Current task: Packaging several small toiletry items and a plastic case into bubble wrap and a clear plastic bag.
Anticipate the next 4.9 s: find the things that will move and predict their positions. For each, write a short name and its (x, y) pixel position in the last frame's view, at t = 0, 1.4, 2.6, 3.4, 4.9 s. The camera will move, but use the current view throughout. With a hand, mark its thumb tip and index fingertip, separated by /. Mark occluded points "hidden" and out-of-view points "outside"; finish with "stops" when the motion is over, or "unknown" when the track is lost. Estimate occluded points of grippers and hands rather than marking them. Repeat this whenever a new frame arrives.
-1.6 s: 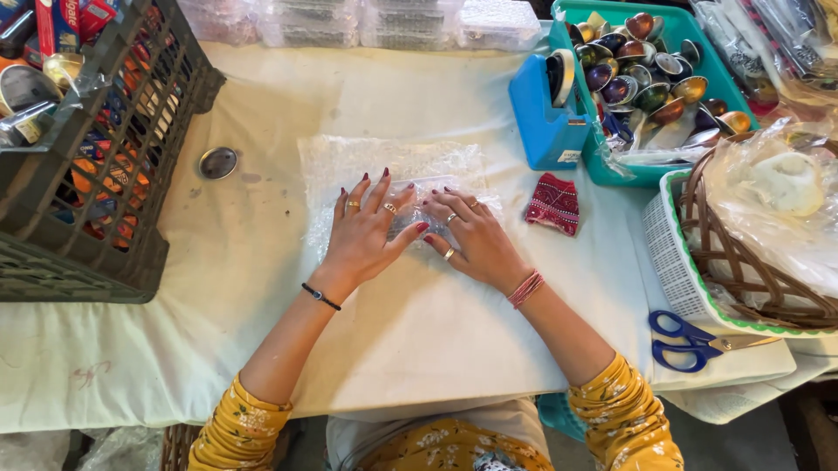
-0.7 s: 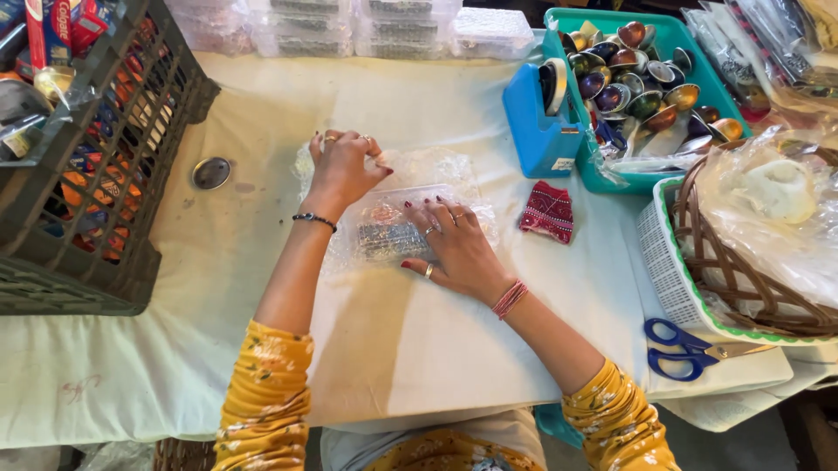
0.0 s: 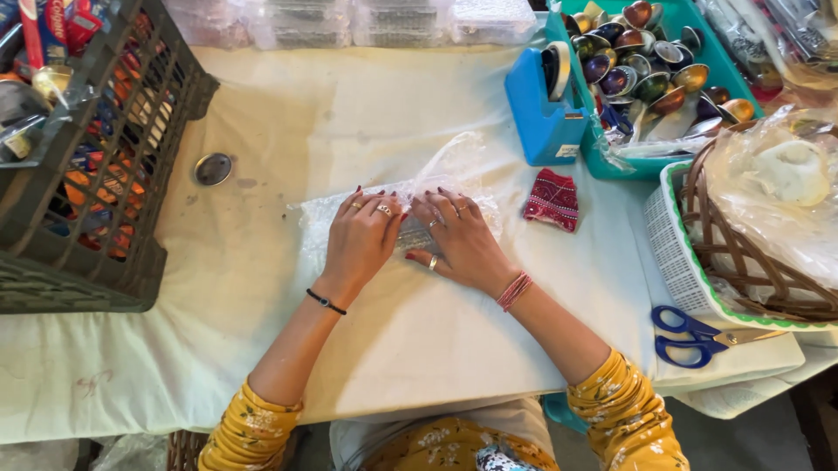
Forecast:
left hand: (397, 216)/(396, 209) (404, 238)/(396, 209) (417, 267)/(402, 215) (412, 259)/(408, 222) (416, 258)/(411, 222)
right hand: (409, 256)/(416, 200) (411, 256)/(408, 204) (412, 257)/(408, 205) (428, 260)/(423, 200) (580, 106)/(577, 106)

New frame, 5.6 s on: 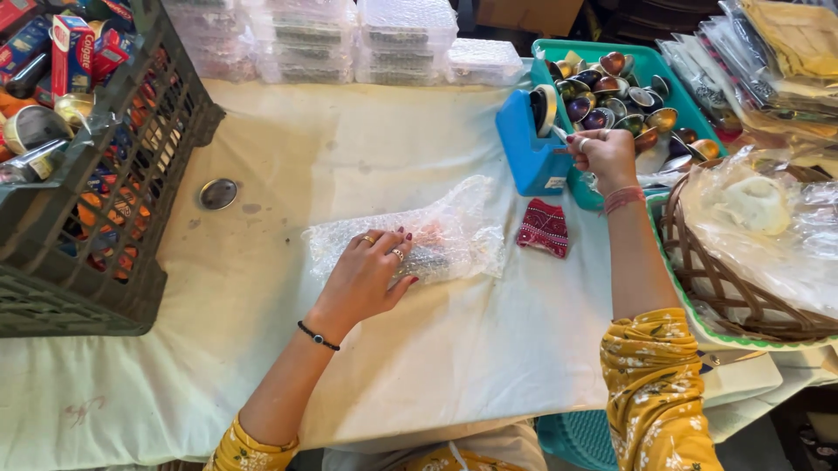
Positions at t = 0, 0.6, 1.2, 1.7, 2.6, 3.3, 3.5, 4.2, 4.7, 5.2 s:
strip of clear tape: (560, 133) (567, 157) (559, 169) (463, 203) (415, 235) (413, 238) (417, 244) hidden hidden hidden
left hand: (412, 280)/(407, 244) (412, 280)/(408, 245) (412, 280)/(406, 240) (410, 280)/(409, 242) (412, 284)/(401, 235) (412, 282)/(401, 238) (413, 282)/(399, 241) (383, 237)/(361, 221) (379, 229)/(365, 216) (374, 232)/(368, 195)
right hand: (574, 138)/(572, 138) (566, 161)/(581, 152) (553, 171)/(566, 160) (466, 196)/(474, 182) (417, 238)/(420, 232) (418, 242)/(421, 234) (427, 247)/(425, 241) (430, 275)/(423, 244) (441, 224)/(446, 225) (425, 252)/(453, 202)

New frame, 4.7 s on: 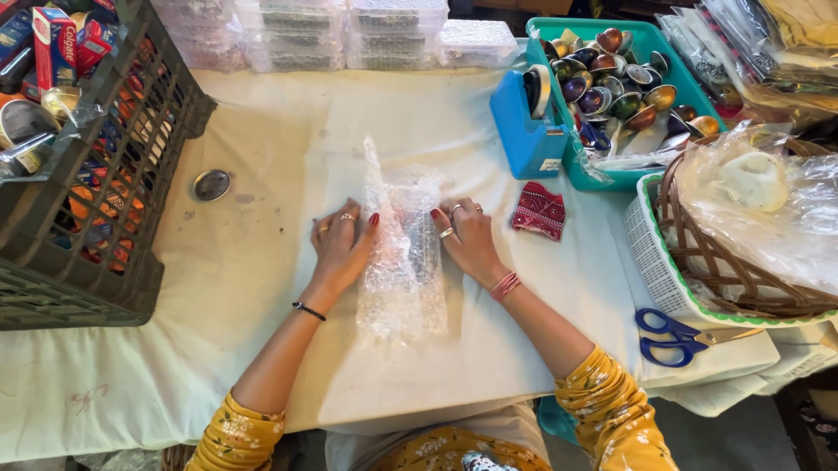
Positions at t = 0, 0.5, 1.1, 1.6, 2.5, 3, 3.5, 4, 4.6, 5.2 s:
bubble-wrapped plastic case: (402, 249) (399, 237) (412, 221) (403, 219) (399, 229) (396, 230) (400, 230) (405, 239) (400, 250) (406, 247)
left hand: (375, 221)/(362, 208) (368, 224)/(362, 187) (391, 174)/(382, 151) (348, 213)/(366, 182) (381, 193)/(370, 196) (359, 191)/(352, 171) (400, 209)/(401, 192) (396, 214)/(407, 198) (399, 227)/(410, 211) (407, 221)/(407, 203)
right hand: (437, 215)/(442, 215) (420, 242)/(447, 192) (427, 235)/(458, 179) (430, 234)/(460, 177) (403, 202)/(415, 188) (395, 209)/(414, 189) (416, 201)/(424, 176) (436, 209)/(445, 197) (419, 228)/(419, 188) (431, 209)/(431, 200)

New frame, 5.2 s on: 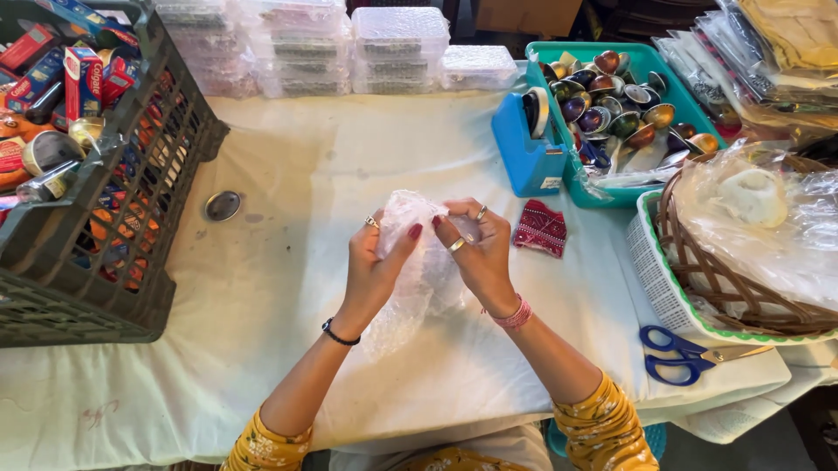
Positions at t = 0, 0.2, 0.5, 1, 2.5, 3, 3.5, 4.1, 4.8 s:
left hand: (416, 233)/(416, 216) (410, 228)/(411, 221) (415, 232)/(411, 212) (412, 233)/(398, 229) (416, 234)/(423, 224) (414, 232)/(416, 219) (416, 233)/(422, 223) (429, 239)/(427, 218) (417, 241)/(394, 180)
right hand: (438, 221)/(439, 213) (437, 225)/(441, 213) (431, 227)/(437, 213) (443, 214)/(448, 207) (434, 237)/(432, 224) (439, 234)/(434, 224) (435, 236)/(436, 213) (442, 229)/(442, 221) (442, 238)/(441, 222)

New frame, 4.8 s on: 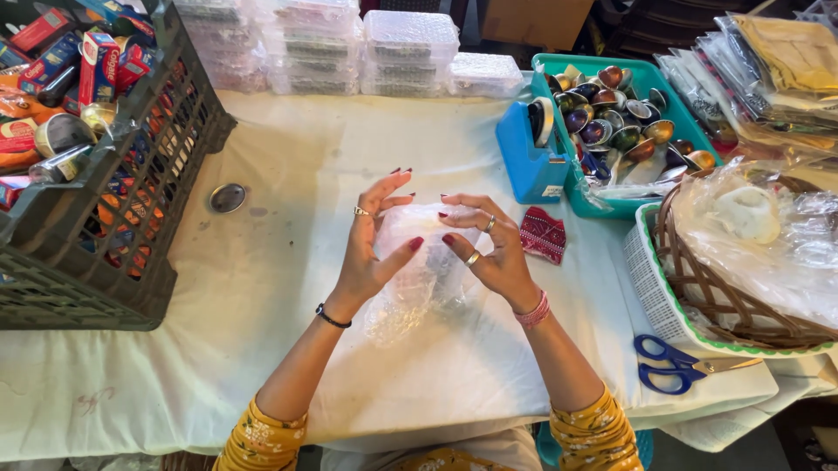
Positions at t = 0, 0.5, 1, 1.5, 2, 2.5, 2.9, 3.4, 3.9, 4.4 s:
bubble-wrapped plastic case: (416, 262) (420, 261) (421, 262) (417, 258) (416, 259) (412, 257) (413, 256) (413, 257) (426, 251) (430, 247)
left hand: (420, 242)/(400, 181) (429, 242)/(433, 212) (425, 238)/(429, 207) (422, 231)/(428, 219) (420, 235)/(427, 217) (420, 236)/(426, 203) (422, 233)/(428, 214) (421, 236)/(430, 213) (425, 232)/(433, 210) (424, 228)/(430, 206)
right hand: (444, 241)/(445, 224) (445, 241)/(444, 222) (446, 241)/(451, 231) (442, 237)/(445, 210) (441, 236)/(441, 217) (440, 234)/(440, 221) (441, 233)/(442, 215) (445, 236)/(449, 213) (466, 225)/(462, 199) (566, 133)/(566, 139)

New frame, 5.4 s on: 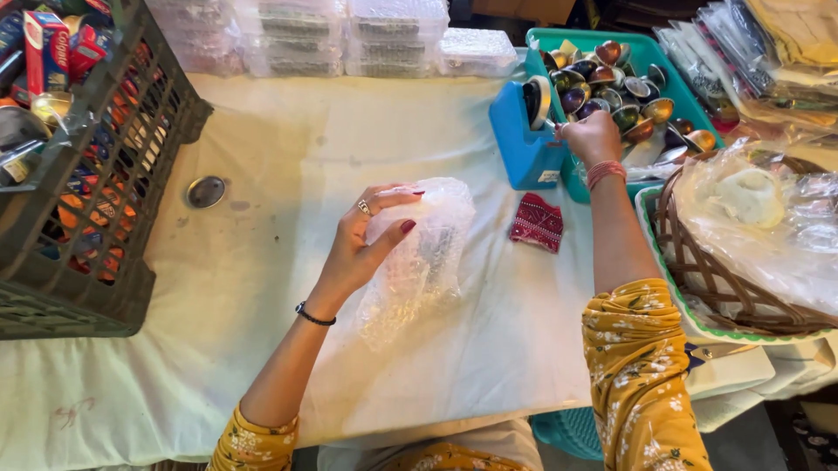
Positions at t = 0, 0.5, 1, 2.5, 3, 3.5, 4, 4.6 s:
bubble-wrapped plastic case: (418, 249) (417, 247) (413, 246) (414, 233) (416, 246) (414, 243) (407, 238) (351, 186)
strip of clear tape: (551, 124) (550, 132) (549, 144) (418, 189) (423, 196) hidden hidden hidden
left hand: (410, 227)/(417, 203) (407, 223)/(414, 199) (405, 222)/(410, 196) (410, 216)/(407, 194) (414, 227)/(415, 197) (416, 227)/(415, 197) (405, 217)/(379, 165) (303, 180)/(287, 173)
right hand: (559, 130)/(567, 136) (560, 139)/(553, 140) (556, 150)/(550, 150) (431, 197)/(426, 186) (421, 206)/(442, 187) (426, 214)/(465, 157) (423, 221)/(447, 179) (349, 345)/(354, 326)

